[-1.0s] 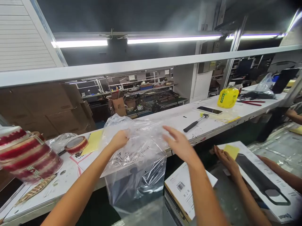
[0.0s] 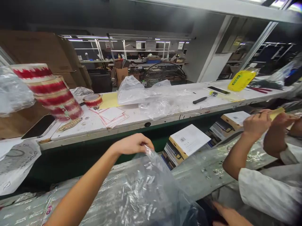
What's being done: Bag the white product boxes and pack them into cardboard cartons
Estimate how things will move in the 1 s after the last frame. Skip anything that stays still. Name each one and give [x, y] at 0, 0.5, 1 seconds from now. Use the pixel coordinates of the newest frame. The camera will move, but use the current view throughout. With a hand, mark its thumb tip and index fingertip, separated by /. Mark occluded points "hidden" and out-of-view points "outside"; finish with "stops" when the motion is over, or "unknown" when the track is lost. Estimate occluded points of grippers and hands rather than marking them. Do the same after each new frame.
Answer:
clear plastic bag: [144, 191] [170, 196] [205, 195]
left hand: [151, 154]/[153, 155] [205, 166]/[190, 164] [194, 213]/[205, 186]
right hand: [208, 206]/[203, 192] [190, 197]/[182, 194] [215, 165]/[213, 167]

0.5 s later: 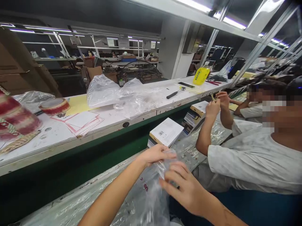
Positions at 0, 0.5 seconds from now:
clear plastic bag: [151, 191] [179, 181]
left hand: [178, 155]/[168, 156] [171, 201]/[180, 172]
right hand: [167, 187]/[161, 187] [185, 151]/[184, 154]

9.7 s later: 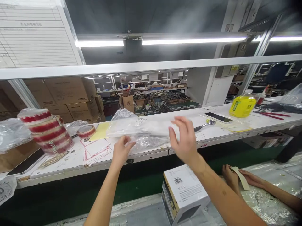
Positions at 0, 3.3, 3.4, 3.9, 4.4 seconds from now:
clear plastic bag: [144, 130] outside outside outside outside
left hand: [136, 143]/[131, 142] outside outside outside outside

